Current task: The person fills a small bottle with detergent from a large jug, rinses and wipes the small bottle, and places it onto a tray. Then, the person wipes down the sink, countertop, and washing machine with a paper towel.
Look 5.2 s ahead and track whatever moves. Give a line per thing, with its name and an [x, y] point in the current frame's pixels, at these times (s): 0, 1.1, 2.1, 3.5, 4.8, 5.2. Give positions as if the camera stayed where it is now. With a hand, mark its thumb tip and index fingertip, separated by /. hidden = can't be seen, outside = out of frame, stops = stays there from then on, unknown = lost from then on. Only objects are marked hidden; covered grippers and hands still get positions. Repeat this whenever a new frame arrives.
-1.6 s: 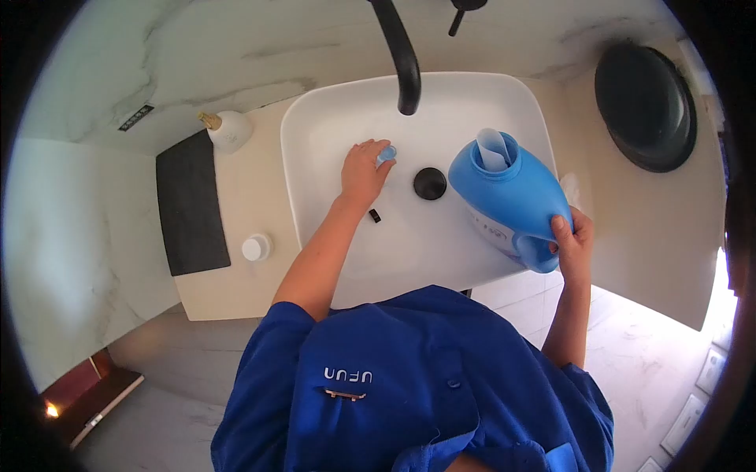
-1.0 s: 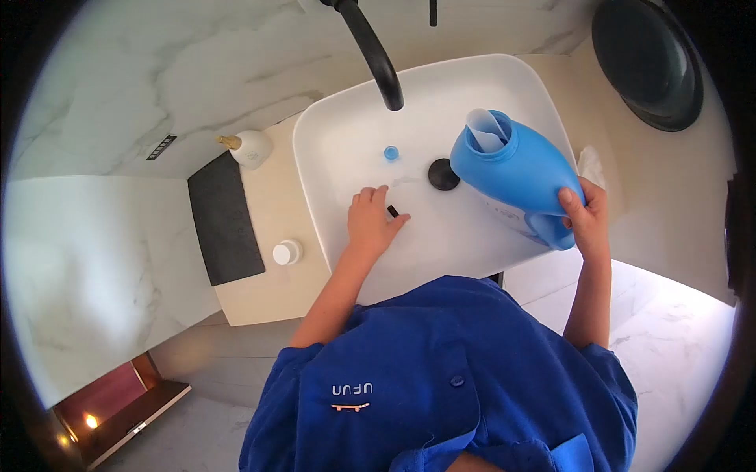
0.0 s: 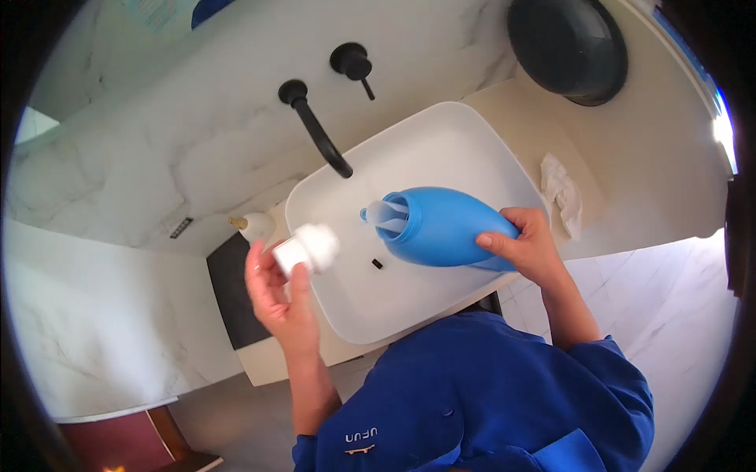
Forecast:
large blue detergent jug: [446, 228] [451, 454] [421, 437] [449, 318] hidden hidden
white jug cap: [306, 250] [397, 469] [398, 455] hidden hidden hidden
small black bottle cap: [377, 263] [377, 263] [377, 263] hidden [379, 267] [382, 245]
left hand: [301, 268]/[263, 244] [386, 470]/[393, 434] [345, 440]/[401, 441] [383, 342]/[377, 321] [378, 351]/[370, 323] [353, 249]/[345, 235]
right hand: [478, 240]/[495, 244] [457, 471]/[471, 440] [425, 450]/[443, 438] [434, 324]/[440, 322] [378, 275]/[384, 262] [381, 262]/[382, 259]

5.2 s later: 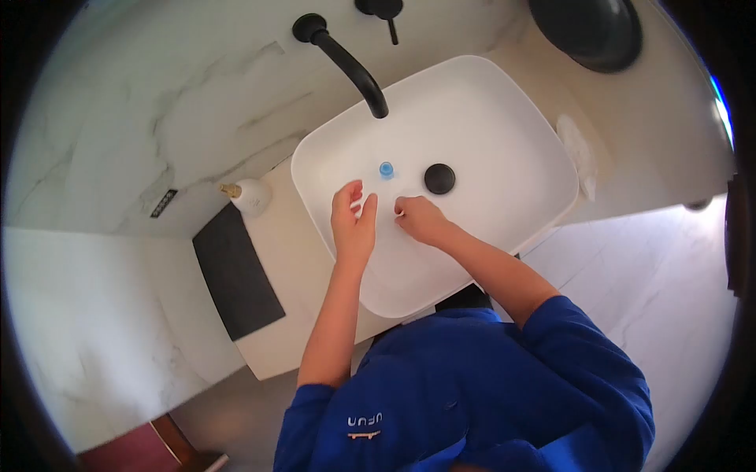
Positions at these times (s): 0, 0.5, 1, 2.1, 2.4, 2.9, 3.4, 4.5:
small clear bottle of blue detergent: [386, 171] [391, 175] [387, 176] [389, 153] [390, 152] [391, 161] hidden [395, 154]
small black bottle cap: [399, 200] [404, 156] [373, 164] [380, 136] [378, 138] [379, 139] [379, 140] [387, 130]
left hand: [374, 199]/[361, 184] [399, 181]/[387, 167] [392, 182]/[386, 169] [401, 150]/[391, 141] [402, 151]/[390, 141] [403, 161]/[395, 157] [403, 160]/[403, 155] [415, 167]/[410, 165]
right hand: [402, 218]/[403, 214] [403, 161]/[400, 160] [389, 167]/[385, 159] [390, 43]/[395, 48] [395, 48]/[399, 54] [390, 158]/[404, 151] [392, 155]/[405, 150] [401, 146]/[398, 137]

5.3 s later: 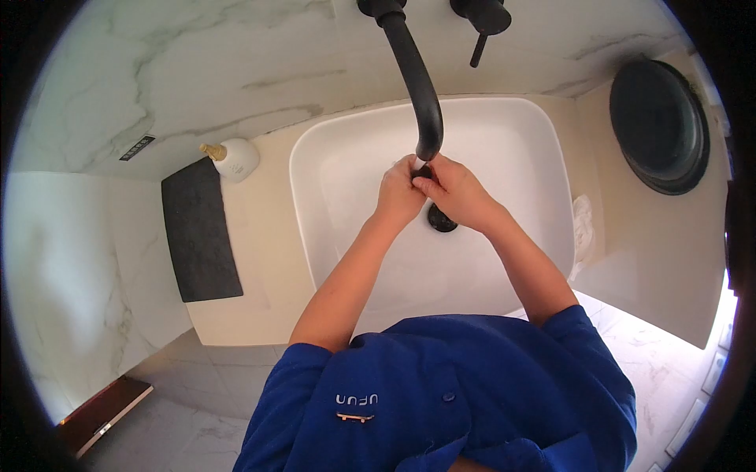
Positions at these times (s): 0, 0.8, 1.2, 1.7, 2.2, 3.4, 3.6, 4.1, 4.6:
small black bottle cap: [422, 173] [417, 168] [402, 184] [457, 191] hidden hidden hidden hidden hidden
crumpled white paper towel: [582, 230] [582, 230] [582, 230] [599, 218] [560, 191] [521, 393] [511, 410] [561, 442] [572, 450]
left hand: [430, 180]/[420, 173] [443, 176]/[432, 175] [423, 186]/[419, 184] [474, 196]/[467, 182] [541, 190]/[559, 184] [501, 386]/[521, 359] [494, 399]/[509, 382] [558, 435]/[565, 423] [569, 439]/[578, 426]
right hand: [421, 176]/[423, 165] [463, 57]/[460, 63] [571, 139]/[578, 133] [587, 225]/[606, 215] [546, 211]/[572, 182] [522, 392]/[546, 351] [498, 419]/[534, 369] [561, 442]/[575, 421] [559, 450]/[582, 438]

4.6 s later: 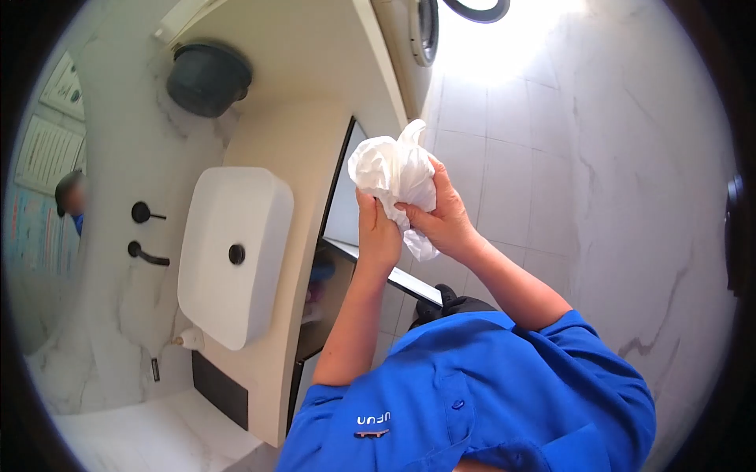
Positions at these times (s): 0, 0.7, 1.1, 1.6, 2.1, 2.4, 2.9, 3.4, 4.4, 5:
crumpled white paper towel: [396, 179] [478, 58] [519, 10] outside outside outside outside outside outside outside
left hand: [380, 187]/[380, 168] [447, 83]/[449, 95] [501, 25]/[496, 37] outside outside outside outside outside outside outside
right hand: [398, 206]/[416, 153] [480, 74]/[485, 51] [515, 23]/[520, 18] outside outside outside outside outside outside outside

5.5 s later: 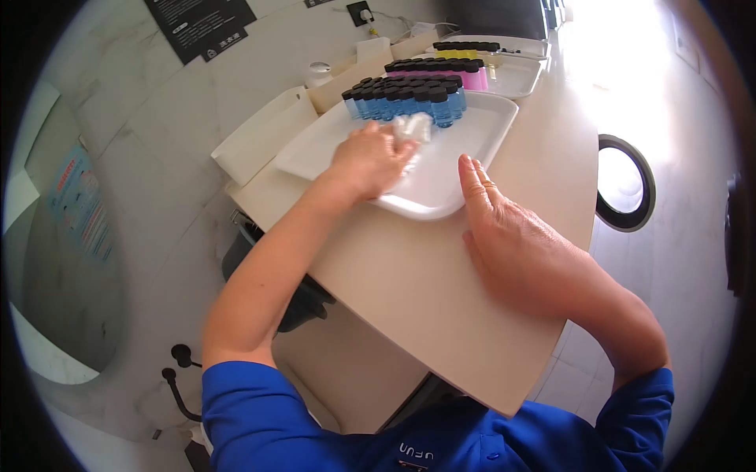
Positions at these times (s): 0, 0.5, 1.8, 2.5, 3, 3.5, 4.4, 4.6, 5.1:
crumpled white paper towel: [410, 135] [243, 141] [575, 127] [594, 86] [592, 320] outside [260, 420] [249, 411] [238, 419]
left hand: [404, 141]/[388, 144] [234, 142]/[252, 142] [586, 142]/[559, 123] [602, 110]/[584, 81] [607, 335]/[593, 321] outside outside outside outside/[214, 469]
right hand: [480, 232]/[473, 164] [543, 241]/[558, 160] [654, 344]/[661, 318] [643, 309]/[648, 290] [611, 350]/[608, 322] outside/[422, 471] [250, 422]/[259, 410] [239, 412]/[252, 401] [233, 421]/[241, 400]

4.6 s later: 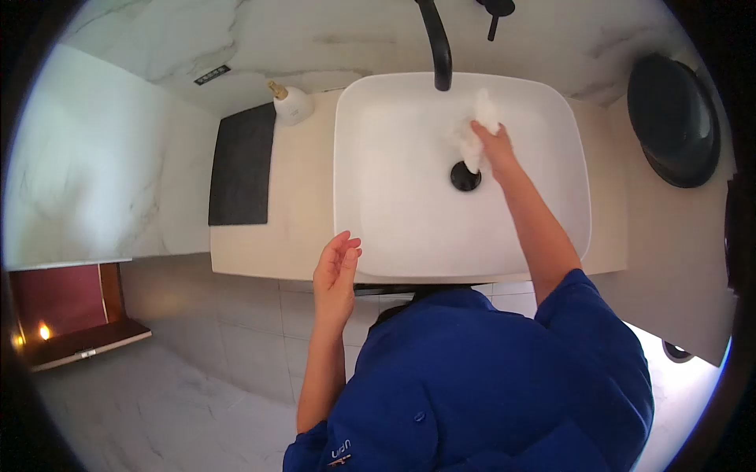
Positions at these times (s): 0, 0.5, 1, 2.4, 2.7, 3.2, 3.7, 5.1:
crumpled white paper towel: [477, 131] [431, 123] [381, 236] [518, 158] [529, 145] [547, 124] [355, 145] [356, 237]
left hand: [353, 251]/[353, 235] [338, 195]/[334, 177] [352, 191]/[333, 169] [355, 190]/[344, 171] [355, 189]/[343, 170] [354, 192]/[343, 173] [343, 189]/[343, 173] [325, 185]/[334, 172]
right hand: [474, 123]/[486, 123] [433, 122]/[464, 108] [399, 245]/[382, 219] [508, 174]/[517, 155] [430, 232]/[437, 208] [533, 126]/[554, 120] [354, 170]/[359, 143] [348, 229]/[356, 212]

